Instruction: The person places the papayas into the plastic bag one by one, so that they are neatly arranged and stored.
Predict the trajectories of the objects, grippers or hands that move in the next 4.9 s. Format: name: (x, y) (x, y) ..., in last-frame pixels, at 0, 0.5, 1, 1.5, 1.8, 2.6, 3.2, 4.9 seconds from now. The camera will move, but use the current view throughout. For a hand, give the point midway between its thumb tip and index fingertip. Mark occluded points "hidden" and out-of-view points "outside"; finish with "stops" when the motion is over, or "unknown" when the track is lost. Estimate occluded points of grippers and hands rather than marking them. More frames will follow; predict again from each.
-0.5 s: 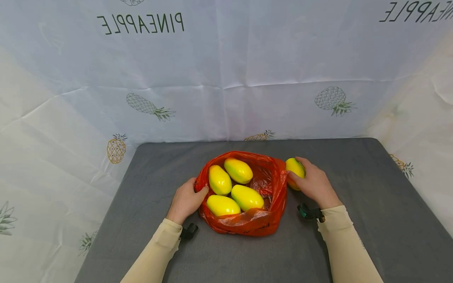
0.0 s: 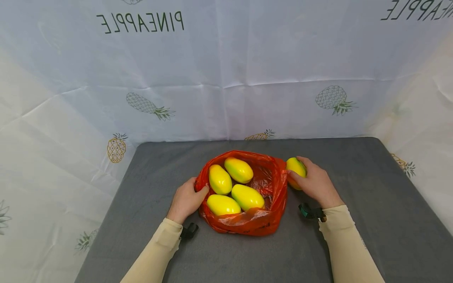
yellow-green papaya: (297, 172) (297, 172) (299, 169) (301, 165) (299, 163) (286, 170) (265, 172) (261, 177)
right hand: (294, 165) (296, 164) (298, 162) (300, 157) (297, 156) (283, 163) (261, 166) (258, 173)

